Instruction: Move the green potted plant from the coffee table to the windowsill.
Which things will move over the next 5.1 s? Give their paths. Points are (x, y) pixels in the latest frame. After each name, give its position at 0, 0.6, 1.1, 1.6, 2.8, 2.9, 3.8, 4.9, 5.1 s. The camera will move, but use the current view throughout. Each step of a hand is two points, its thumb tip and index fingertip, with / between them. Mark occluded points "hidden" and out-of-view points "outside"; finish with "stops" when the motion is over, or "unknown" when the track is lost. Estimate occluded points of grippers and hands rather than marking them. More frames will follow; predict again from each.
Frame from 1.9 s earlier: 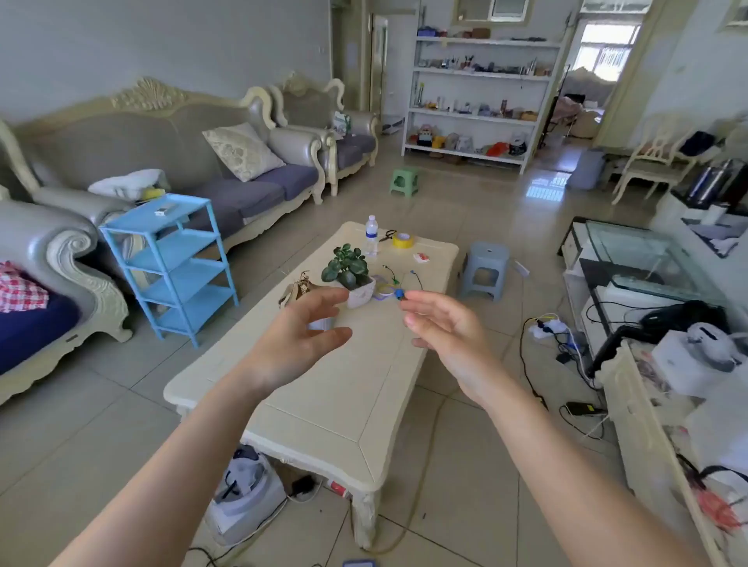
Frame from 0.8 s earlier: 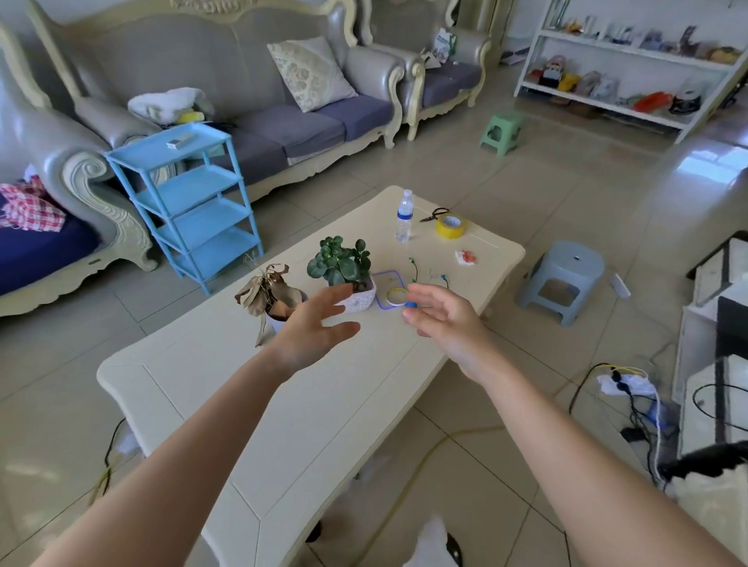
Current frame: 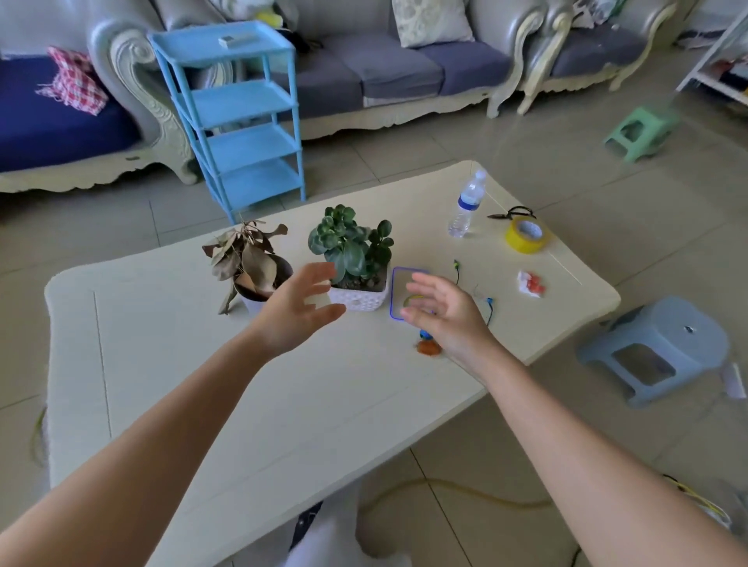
green plant in white square pot: (356, 264) (356, 264) (359, 262) (361, 262) (360, 72) (340, 30) hidden hidden hidden
left hand: (342, 306)/(336, 267) (336, 319)/(321, 292) (345, 311)/(335, 281) (353, 307)/(335, 269) (338, 211)/(284, 91) (322, 196)/(258, 42) unknown
right hand: (399, 311)/(409, 275) (370, 323)/(393, 289) (360, 315)/(370, 287) (359, 309)/(379, 266) (386, 219)/(392, 147) (376, 200)/(377, 129) unknown

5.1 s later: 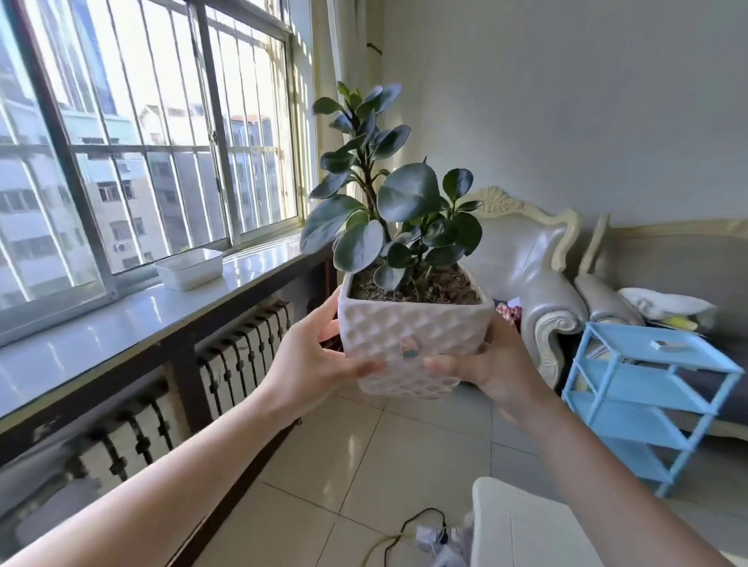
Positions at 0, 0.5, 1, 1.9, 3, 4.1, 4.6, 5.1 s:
green plant in white square pot: (409, 260) (293, 227) (272, 202) (264, 191) (280, 197) (292, 213) stops
left hand: (387, 367)/(360, 296) (281, 304)/(273, 262) (264, 256)/(256, 230) (260, 222)/(252, 211) (278, 223)/(270, 211) (292, 236)/(282, 230) (292, 233)/(288, 226) (295, 228)/(286, 224)
right hand: (427, 373)/(435, 314) (304, 304)/(334, 270) (282, 255)/(300, 236) (272, 228)/(283, 216) (286, 220)/(293, 211) (300, 235)/(301, 218) (300, 234)/(306, 227) (303, 233)/(306, 227)

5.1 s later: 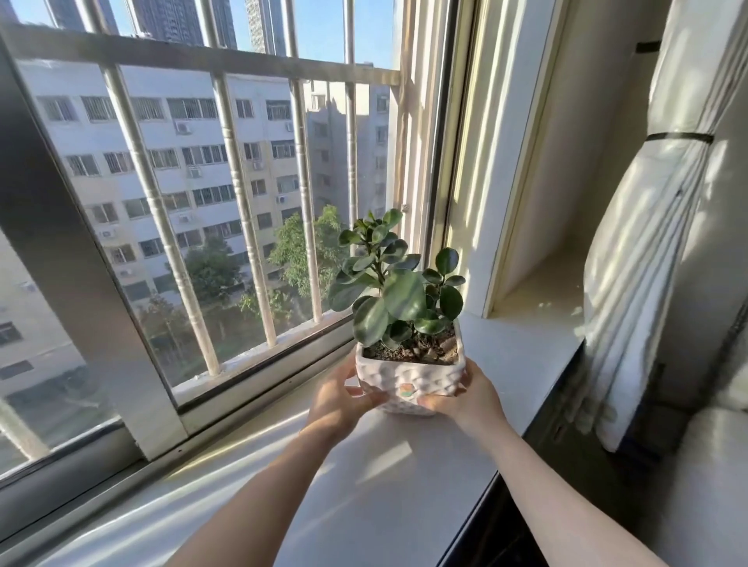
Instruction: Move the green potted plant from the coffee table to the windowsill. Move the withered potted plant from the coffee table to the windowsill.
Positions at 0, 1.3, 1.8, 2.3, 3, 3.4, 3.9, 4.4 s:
left hand: (395, 395)/(371, 355) outside/(563, 537) unknown
right hand: (421, 408)/(440, 363) outside/(641, 533) unknown

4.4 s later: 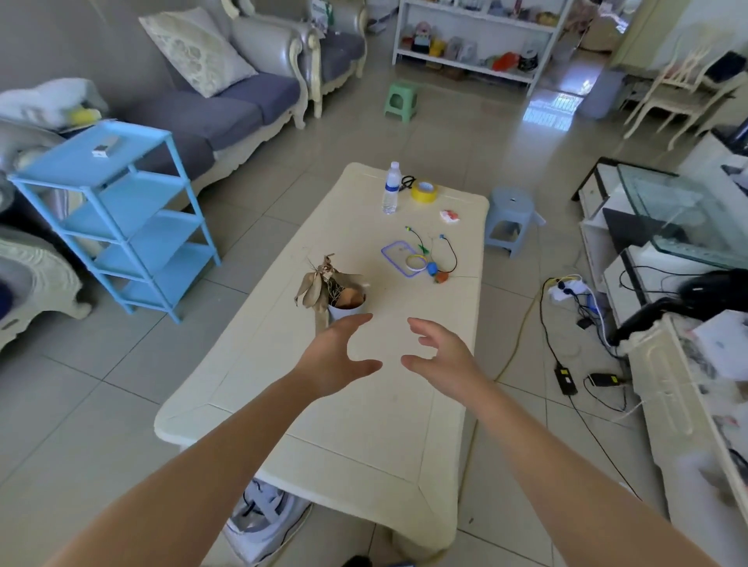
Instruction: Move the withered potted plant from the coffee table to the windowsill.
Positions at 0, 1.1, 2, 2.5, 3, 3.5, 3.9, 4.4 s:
withered plant in ribbed gray pot: (337, 295) (337, 295) (340, 295) (335, 287) (309, 265) (245, 213) (166, 181) outside
left hand: (382, 360)/(369, 311) (395, 318)/(369, 294) (362, 325)/(334, 315) (355, 324)/(327, 306) (326, 305)/(303, 290) (268, 274)/(230, 238) (210, 275)/(132, 221) outside
right hand: (402, 356)/(407, 317) (400, 312)/(390, 291) (357, 324)/(355, 300) (351, 317)/(349, 290) (333, 297)/(330, 268) (280, 269)/(282, 225) (227, 262)/(230, 190) outside

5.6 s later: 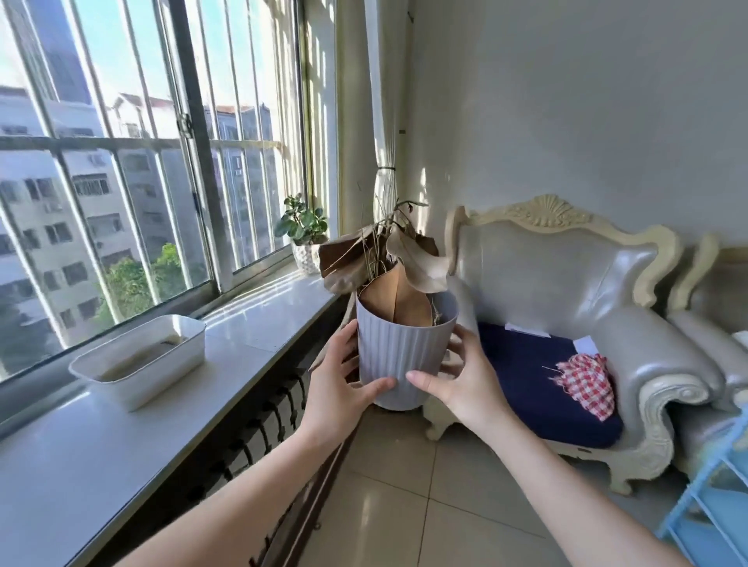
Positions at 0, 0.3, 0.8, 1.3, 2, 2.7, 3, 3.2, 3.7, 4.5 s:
withered plant in ribbed gray pot: (399, 309) (357, 279) (317, 263) (300, 248) (282, 256) (272, 261) (271, 261) (273, 260) (281, 255) (284, 252)
left hand: (393, 381)/(357, 317) (351, 338)/(326, 290) (311, 305)/(292, 273) (303, 278)/(281, 253) (288, 279)/(266, 262) (285, 281)/(255, 270) (285, 279)/(255, 269) (288, 275)/(260, 269) (299, 274)/(276, 264) (308, 274)/(285, 259)
right hand: (404, 376)/(441, 322) (360, 336)/(391, 297) (325, 304)/(342, 273) (313, 276)/(320, 250) (295, 277)/(299, 258) (287, 278)/(287, 261) (289, 279)/(288, 265) (290, 278)/(288, 265) (294, 272)/(296, 258) (298, 268)/(297, 257)

